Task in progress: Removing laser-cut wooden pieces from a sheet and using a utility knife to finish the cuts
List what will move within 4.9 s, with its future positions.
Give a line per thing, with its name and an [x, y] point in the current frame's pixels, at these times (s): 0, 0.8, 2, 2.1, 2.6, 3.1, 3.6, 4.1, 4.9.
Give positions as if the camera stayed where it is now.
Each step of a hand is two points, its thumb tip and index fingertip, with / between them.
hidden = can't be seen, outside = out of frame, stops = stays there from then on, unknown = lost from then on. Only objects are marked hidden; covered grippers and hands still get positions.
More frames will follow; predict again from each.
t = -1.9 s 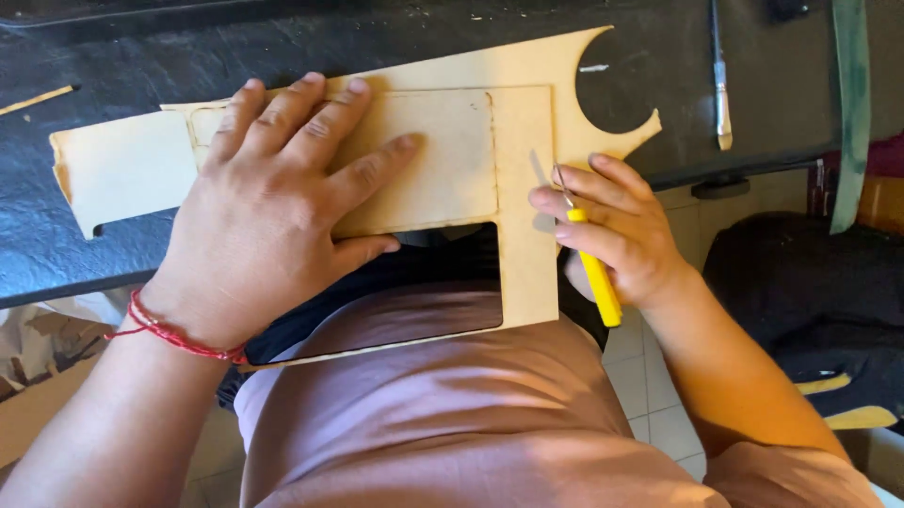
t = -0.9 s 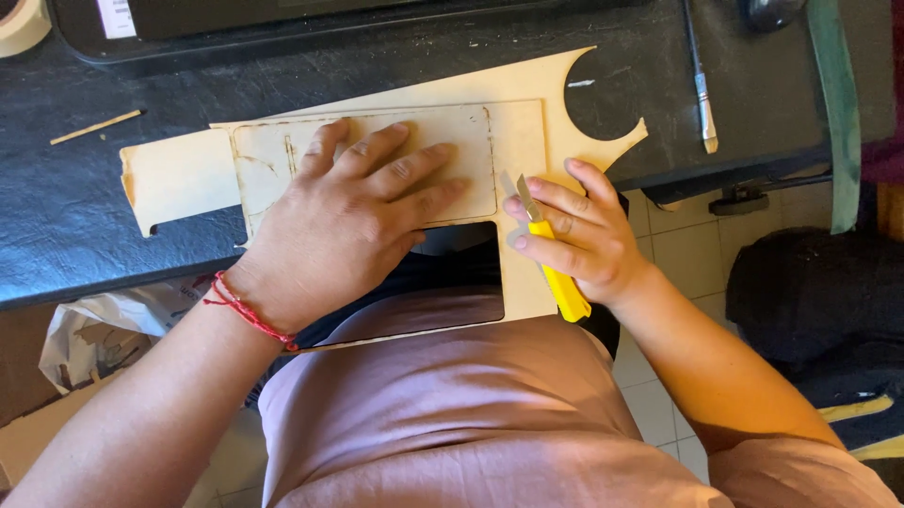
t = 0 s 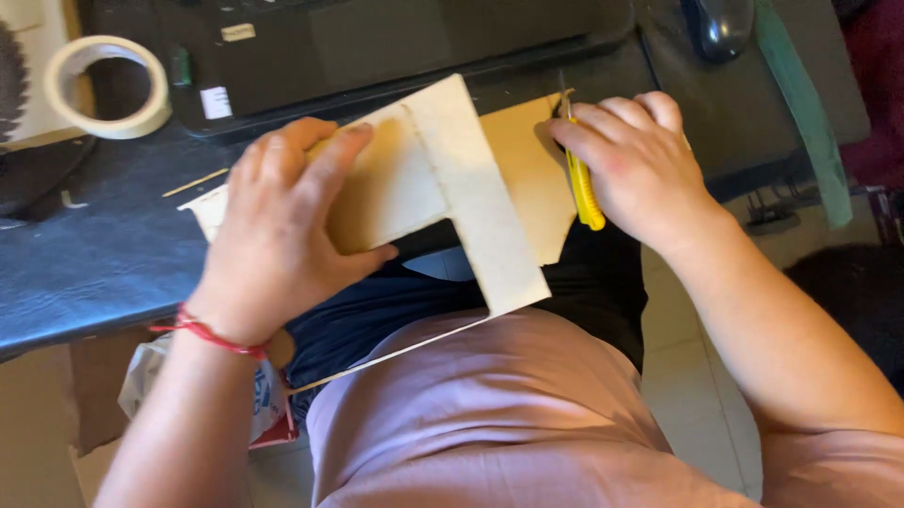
laser-cut wooden sheet with slotted panel: [370, 190] [380, 306] [391, 325] [395, 316] [390, 279] [364, 249] [369, 219] [375, 236] [356, 218]
yellow utility knife: [579, 172] [523, 208] [523, 208] [523, 208] [523, 208] [523, 208] [523, 208] [523, 208] [489, 148]
thin wooden strip with half-round tab: [280, 347] [303, 411] [301, 409] [299, 402] [288, 386] hidden hidden hidden [273, 314]
left hand: [384, 258]/[363, 133] [417, 246]/[423, 255] [429, 285]/[418, 279] [406, 299]/[388, 277] [378, 273]/[331, 256] [380, 181]/[344, 201] [375, 195]/[400, 163] [336, 348]/[353, 286] [400, 246]/[416, 196]
right hand: [591, 149]/[553, 125] [506, 306]/[476, 262] [530, 242]/[504, 236] [541, 226]/[515, 221] [527, 171]/[497, 172] [496, 173]/[469, 171] [477, 240]/[468, 250] [500, 189]/[486, 199] [551, 160]/[557, 144]

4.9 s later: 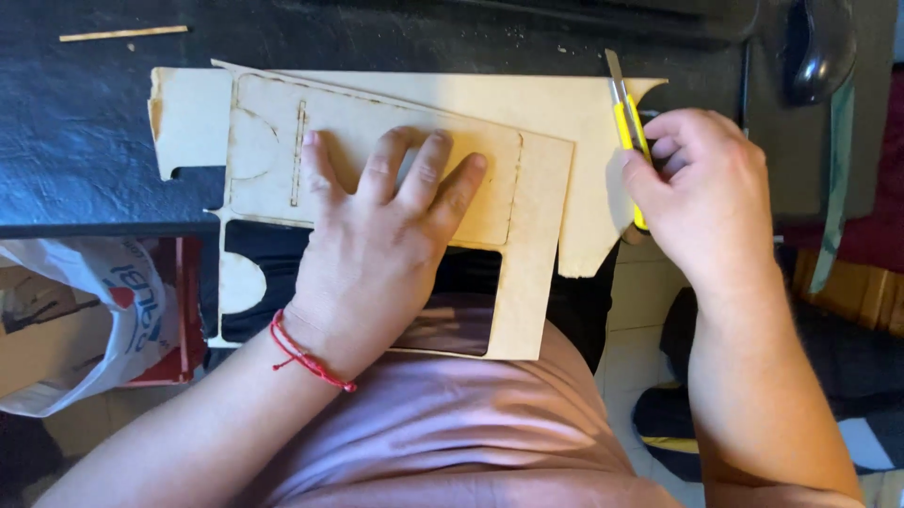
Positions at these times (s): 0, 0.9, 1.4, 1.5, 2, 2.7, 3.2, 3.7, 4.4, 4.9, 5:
laser-cut wooden sheet with slotted panel: [384, 169] [372, 149] [371, 148] [373, 147] [368, 148] [379, 168] [381, 161] [417, 185] [455, 192] [342, 182] [322, 281]
yellow utility knife: [631, 141] [515, 119] [534, 130] [540, 132] [558, 135] [645, 103] [662, 103] stops
thin wooden strip with half-round tab: [240, 282] [239, 274] [235, 274] [237, 274] [238, 275] hidden hidden [229, 336] [231, 367] [285, 294] [299, 276]
left hand: [435, 222]/[476, 163] [448, 218]/[484, 159] [445, 217]/[479, 160] [447, 217]/[478, 162] [446, 217]/[480, 161] [353, 236]/[389, 156] [234, 228]/[180, 179] [207, 237]/[180, 225] [165, 284]/[151, 335] unknown
right hand: [626, 160]/[638, 143] [560, 135]/[519, 104] [588, 143]/[534, 116] [593, 142]/[539, 119] [601, 145]/[558, 122] [663, 123]/[635, 83] [521, 200]/[538, 131] [565, 161]/[580, 126] [714, 96]/[688, 76] [488, 292]/[482, 242] [463, 358]/[442, 287]

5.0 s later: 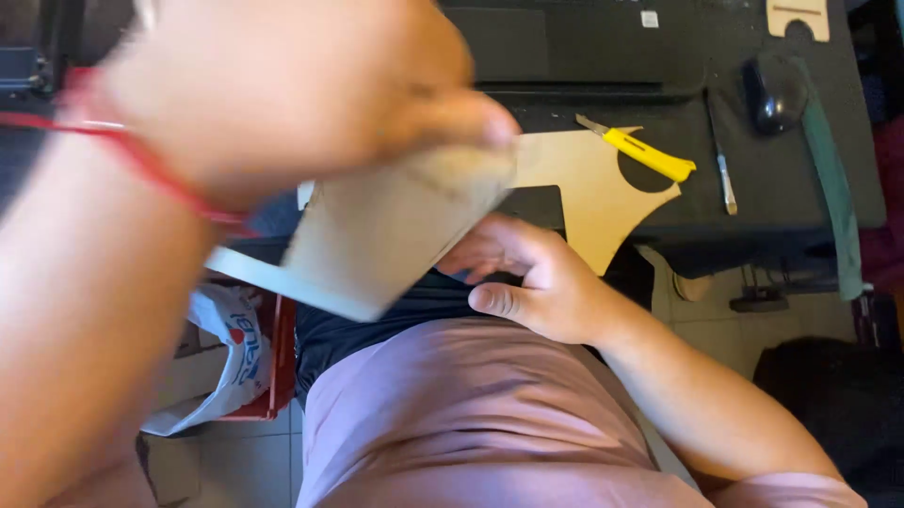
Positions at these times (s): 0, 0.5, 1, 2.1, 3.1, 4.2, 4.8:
laser-cut wooden sheet with slotted panel: [388, 212] [446, 269] [443, 213] [462, 233] [463, 235] [462, 274] [450, 261]
yellow utility knife: [643, 151] [643, 151] [643, 151] [637, 147] [647, 141] [649, 170] [649, 170]
thin wooden strip with half-round tab: [376, 226] [422, 147] hidden [533, 140] [530, 143] [567, 175] [540, 174]
left hand: [500, 103]/[408, 107] [460, 181]/[444, 123] [444, 277]/[454, 184] [472, 277]/[485, 208] [448, 265]/[486, 207] [443, 289]/[496, 242] [423, 306]/[484, 234]
right hand: [476, 295]/[463, 257] [509, 268]/[483, 238] [539, 228]/[520, 214] [636, 184]/[643, 151] [669, 163]/[664, 139] [554, 205]/[583, 219] [536, 190]/[528, 196]

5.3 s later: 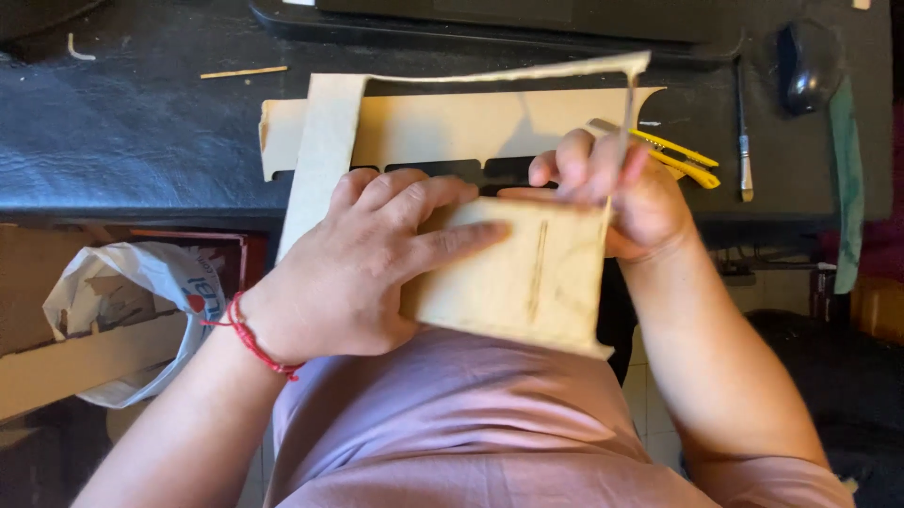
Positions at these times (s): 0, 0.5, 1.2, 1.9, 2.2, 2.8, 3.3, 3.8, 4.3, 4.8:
laser-cut wooden sheet with slotted panel: [466, 268] [470, 317] [167, 181] [475, 196] [457, 189] [456, 197] [443, 182] stops
yellow utility knife: [670, 155] [670, 155] [670, 155] [670, 155] [670, 155] [695, 155] [670, 170] [635, 151] stops
thin wooden strip with half-round tab: [621, 148] [687, 59] outside hidden hidden hidden hidden hidden hidden hidden
left hand: [413, 312]/[496, 236] [408, 333]/[513, 275] [257, 319]/[211, 66] [438, 240]/[513, 168] [435, 233]/[497, 157] [452, 248]/[491, 161] [459, 229]/[475, 144] [451, 223]/[475, 143] [452, 221]/[475, 144] [452, 212]/[476, 144]
right hand: [646, 141]/[601, 185] [698, 73]/[650, 89] outside outside [799, 33]/[821, 10] [673, 164]/[696, 137] [640, 165]/[642, 140] [600, 137]/[590, 119] stops

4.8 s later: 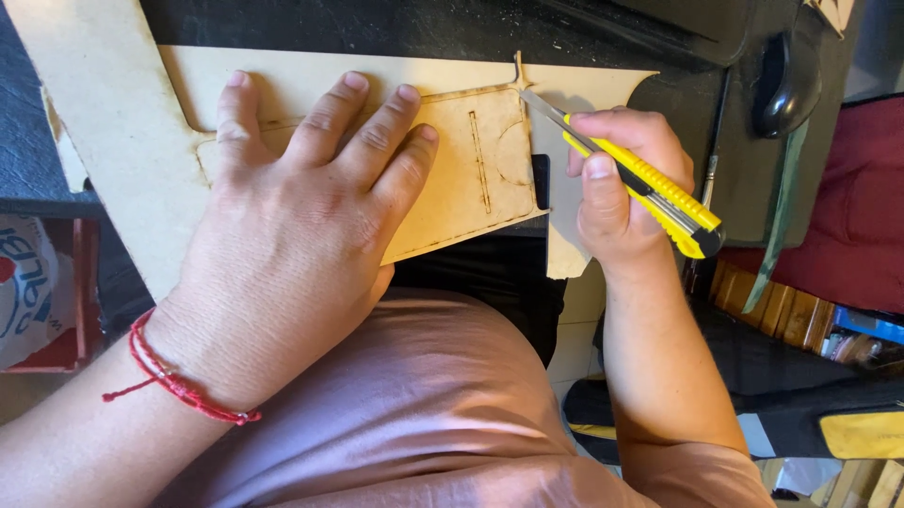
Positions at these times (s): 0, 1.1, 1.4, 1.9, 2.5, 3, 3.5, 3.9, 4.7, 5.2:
yellow utility knife: [631, 178] [627, 212] [624, 227] [597, 235] [592, 239] [587, 247] [584, 240] [583, 250] [606, 232] [602, 235]
left hand: [383, 228]/[426, 133] [380, 217]/[429, 133] [390, 212]/[427, 130] [394, 199]/[426, 129] [396, 198]/[425, 130] [398, 195]/[424, 128] [395, 199]/[422, 131] [400, 200]/[427, 132] [399, 203]/[428, 131] [395, 207]/[428, 129]
right hand: [599, 158]/[581, 125] [597, 192]/[586, 156] [585, 211]/[593, 169] [546, 213]/[564, 174] [546, 212]/[565, 178] [543, 217]/[557, 186] [542, 211]/[556, 177] [543, 221]/[554, 189] [564, 206]/[568, 174] [559, 206]/[565, 177]

